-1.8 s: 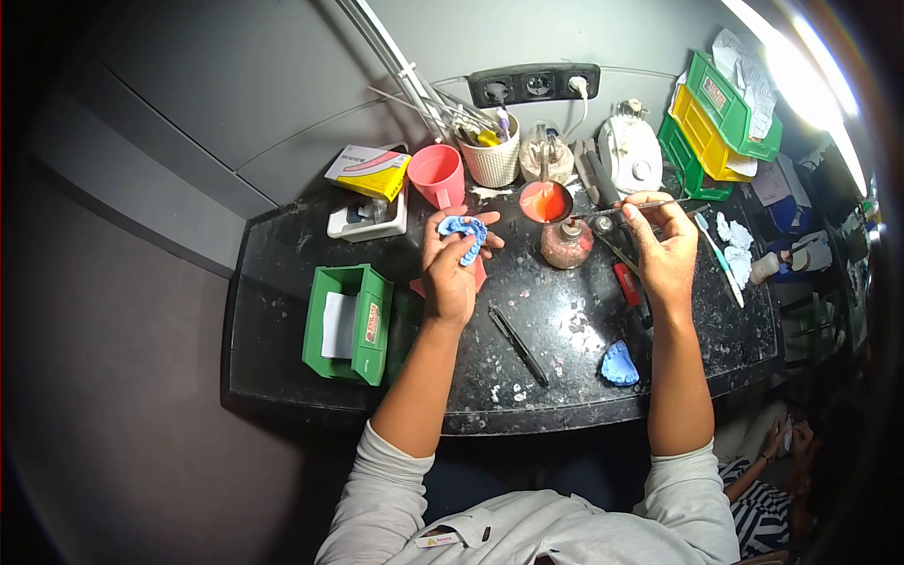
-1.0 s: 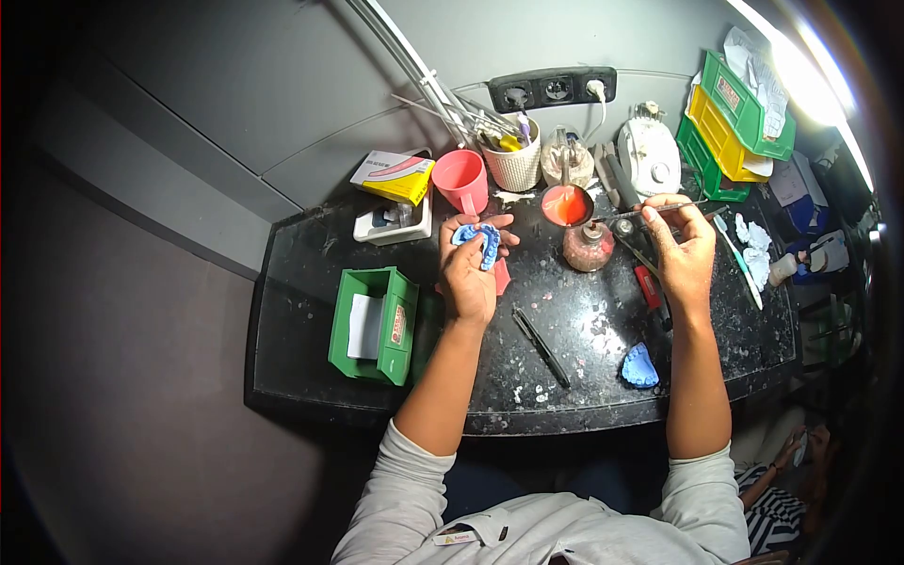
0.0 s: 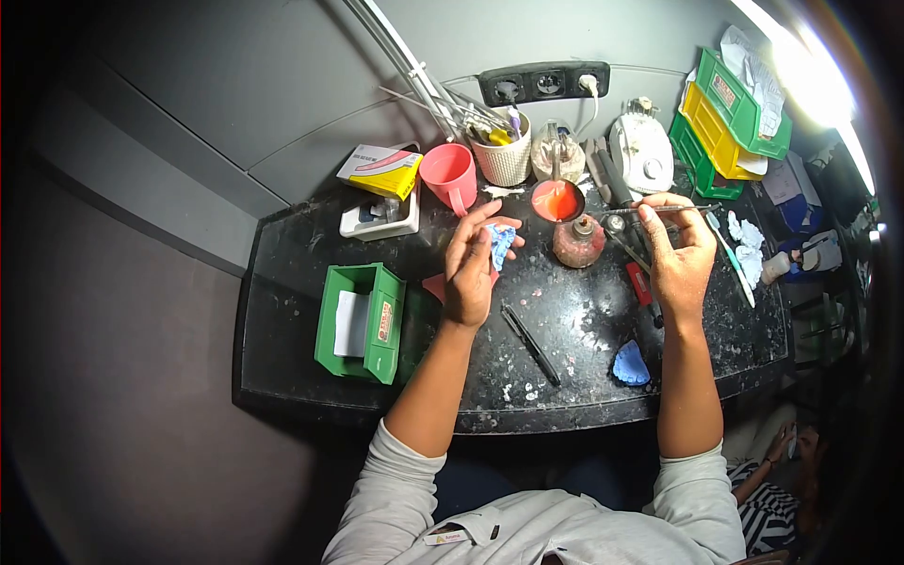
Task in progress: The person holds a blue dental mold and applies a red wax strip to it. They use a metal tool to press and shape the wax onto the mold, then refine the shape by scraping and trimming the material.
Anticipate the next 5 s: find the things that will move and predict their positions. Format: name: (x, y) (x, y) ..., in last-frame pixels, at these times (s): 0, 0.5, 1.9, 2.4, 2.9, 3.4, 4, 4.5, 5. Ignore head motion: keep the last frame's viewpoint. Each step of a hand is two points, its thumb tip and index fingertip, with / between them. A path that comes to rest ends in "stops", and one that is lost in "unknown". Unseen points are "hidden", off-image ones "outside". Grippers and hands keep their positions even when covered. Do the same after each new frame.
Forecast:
blue horseshoe-shaped dental mold: (500, 242) (514, 243) (526, 253) (526, 251) (525, 249) (518, 244) (514, 249) (522, 253) (524, 254)
thin metal wax spatula: (647, 210) (652, 210) (601, 253) (595, 260) (604, 251) (647, 217) (638, 224) (608, 244) (610, 245)
left hand: (481, 223)/(498, 199) (537, 264)/(508, 210) (559, 279)/(517, 214) (557, 276)/(515, 215) (552, 273)/(517, 217) (542, 262)/(504, 207) (505, 242)/(505, 206) (529, 255)/(521, 211) (531, 258)/(524, 213)
right hand: (642, 208)/(644, 201) (643, 209)/(646, 202) (591, 254)/(594, 243) (586, 258)/(590, 249) (596, 249)/(601, 239) (637, 215)/(639, 207) (630, 224)/(630, 212) (606, 247)/(603, 234) (609, 243)/(607, 234)

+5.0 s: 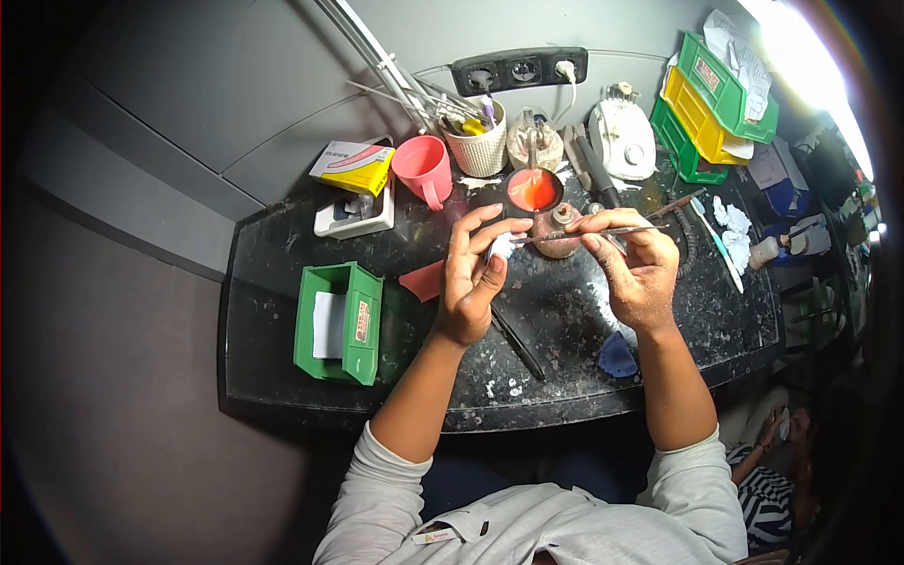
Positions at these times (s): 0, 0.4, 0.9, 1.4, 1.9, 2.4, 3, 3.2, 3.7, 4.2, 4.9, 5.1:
blue horseshoe-shaped dental mold: (500, 247) (481, 251) (490, 280) (490, 282) (485, 278) (494, 236) (493, 242) (489, 243) (488, 253) stops
thin metal wax spatula: (590, 234) (634, 200) (592, 232) (558, 254) (563, 247) (608, 202) (596, 203) (593, 204) (555, 239) stops
left hand: (507, 251)/(499, 205) (442, 220)/(478, 215) (471, 229)/(501, 262) (475, 234)/(502, 271) (463, 229)/(498, 260) (498, 267)/(487, 194) (472, 234)/(488, 207) (461, 228)/(489, 208) (465, 223)/(503, 219) stops
right hand: (589, 232)/(587, 223) (622, 198)/(622, 191) (598, 235)/(596, 219) (575, 253)/(572, 243) (585, 237)/(583, 230) (618, 197)/(618, 186) (612, 201)/(610, 187) (606, 203)/(605, 189) (579, 238)/(577, 223) (572, 240)/(573, 234) (577, 241)/(575, 229) (575, 240)/(573, 225)

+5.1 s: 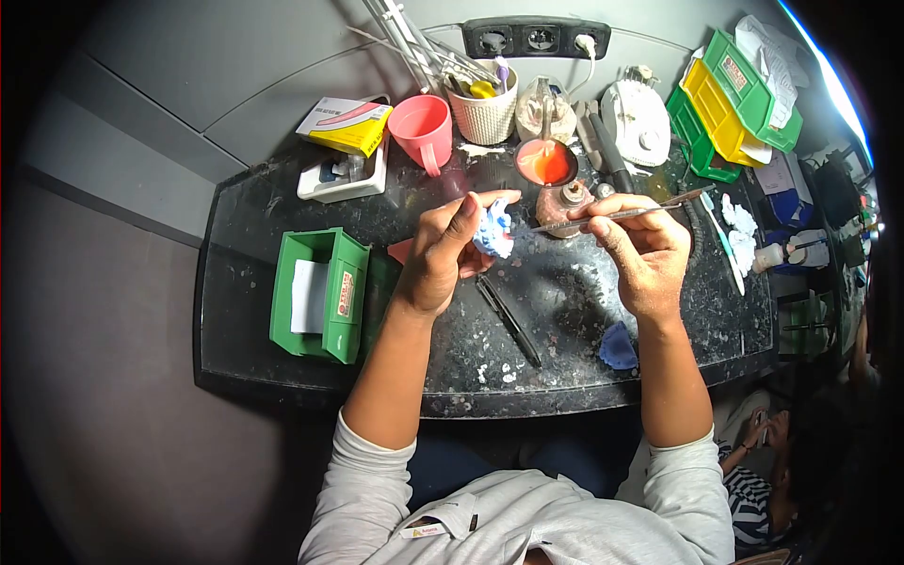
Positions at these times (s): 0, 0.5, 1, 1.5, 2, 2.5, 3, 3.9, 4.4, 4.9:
blue horseshoe-shaped dental mold: (494, 229) (493, 229) (478, 229) (456, 226) (440, 219) (445, 219) (455, 215) (443, 216) (448, 209) (458, 211)
thin metal wax spatula: (596, 219) (603, 210) (598, 246) (595, 250) (607, 232) (589, 249) stops
left hand: (470, 188)/(514, 195) (468, 188)/(513, 192) (445, 179)/(508, 189) (428, 177)/(483, 180) (404, 173)/(466, 177) (410, 173)/(469, 180) (420, 175)/(472, 181) (417, 172)/(477, 187) (422, 167)/(473, 186) (435, 171)/(480, 189)
right hand: (594, 222)/(594, 205) (604, 210)/(605, 196) (600, 216)/(619, 233) (593, 217)/(616, 225) (599, 217)/(620, 224) (644, 183)/(649, 209) unknown

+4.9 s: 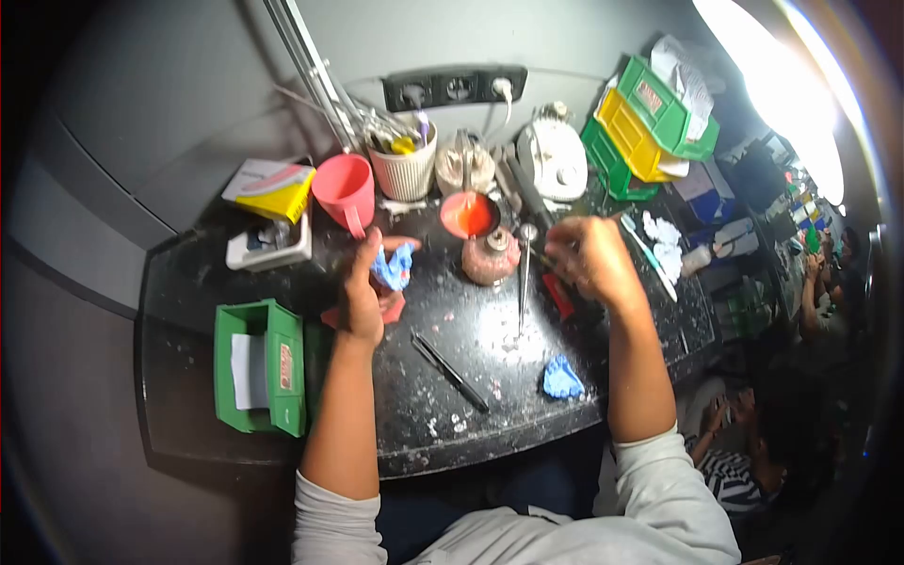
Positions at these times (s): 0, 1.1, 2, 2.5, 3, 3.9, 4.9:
blue horseshoe-shaped dental mold: (393, 268) (411, 291) (415, 309) (419, 317) (419, 317) (414, 319) (437, 278)
flat-handled metal carving knife: (547, 261) (606, 302) (517, 352) (528, 365) (528, 367) (524, 375) (584, 294)
left hand: (368, 229)/(412, 243) (364, 242)/(445, 255) (371, 276)/(428, 274) (365, 292)/(431, 286) (361, 289)/(435, 289) (358, 269)/(440, 284) (409, 302)/(411, 234)
right hand: (553, 251)/(554, 245) (587, 269)/(572, 238) (467, 349)/(468, 316) (465, 360)/(465, 330) (465, 362)/(463, 329) (467, 348)/(461, 333) (561, 277)/(534, 266)

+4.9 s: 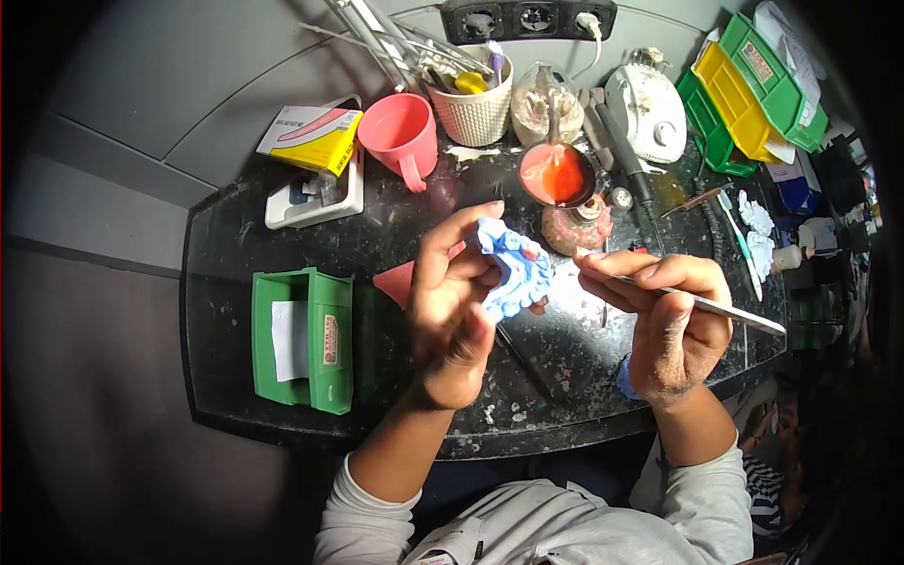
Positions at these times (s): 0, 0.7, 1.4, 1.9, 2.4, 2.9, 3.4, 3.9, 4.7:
blue horseshoe-shaped dental mold: (516, 271) (545, 293) (544, 295) (552, 298) (548, 300) (552, 296) stops
flat-handled metal carving knife: (685, 298) (630, 373) (619, 378) (636, 378) (627, 375) (624, 381) (646, 378) (626, 381) (623, 383)
left hand: (476, 316)/(482, 201) (587, 391)/(501, 271) (592, 378)/(507, 269) (592, 391)/(531, 263) (599, 390)/(550, 279) (595, 380)/(535, 266) (572, 382)/(487, 255) (568, 407)/(491, 258) (583, 374)/(508, 260)
right hand: (676, 292)/(643, 267) (577, 326)/(580, 292) (577, 334)/(581, 286) (586, 335)/(591, 292) (577, 321)/(578, 295) (583, 319)/(585, 285) (584, 319)/(598, 283) (571, 332)/(581, 294) (576, 326)/(588, 288)

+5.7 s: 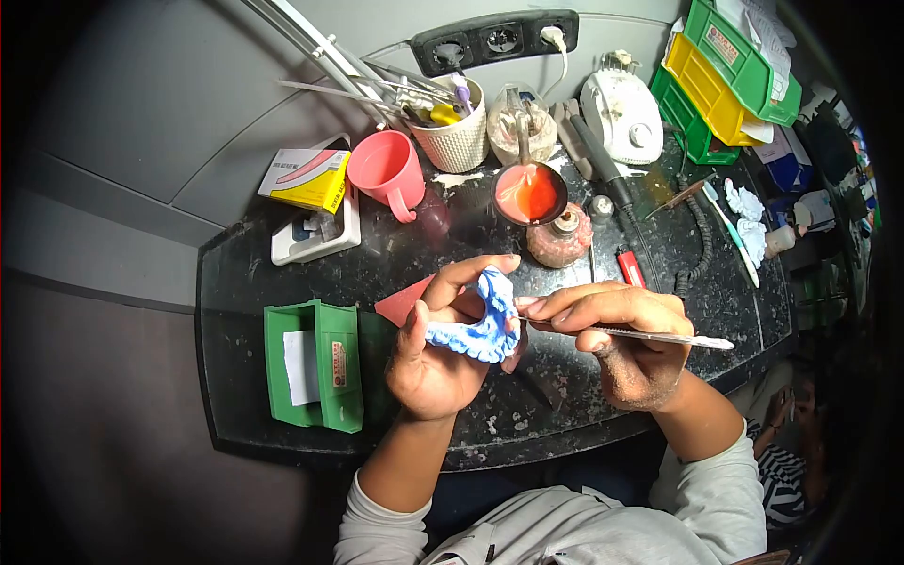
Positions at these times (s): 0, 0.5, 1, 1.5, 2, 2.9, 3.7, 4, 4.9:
blue horseshoe-shaped dental mold: (486, 325) (508, 305) (515, 288) (517, 291) (519, 291) (501, 291) (509, 291) (511, 290) (502, 301)
flat-handled metal carving knife: (629, 333) (668, 295) (609, 362) (602, 365) (604, 367) (579, 367) (580, 365) (581, 366) (642, 325)
left hand: (389, 295)/(488, 245) (444, 320)/(489, 236) (529, 351)/(467, 241) (533, 353)/(468, 246) (523, 351)/(481, 248) (500, 337)/(474, 243) (504, 328)/(481, 244) (523, 330)/(477, 243) (453, 298)/(491, 241)
right hand: (565, 338)/(561, 315) (639, 280)/(617, 259) (552, 322)/(554, 293) (551, 320)/(554, 289) (551, 316)/(557, 291) (565, 342)/(570, 297) (567, 339)/(575, 300) (570, 336)/(578, 294) (601, 287)/(597, 272)

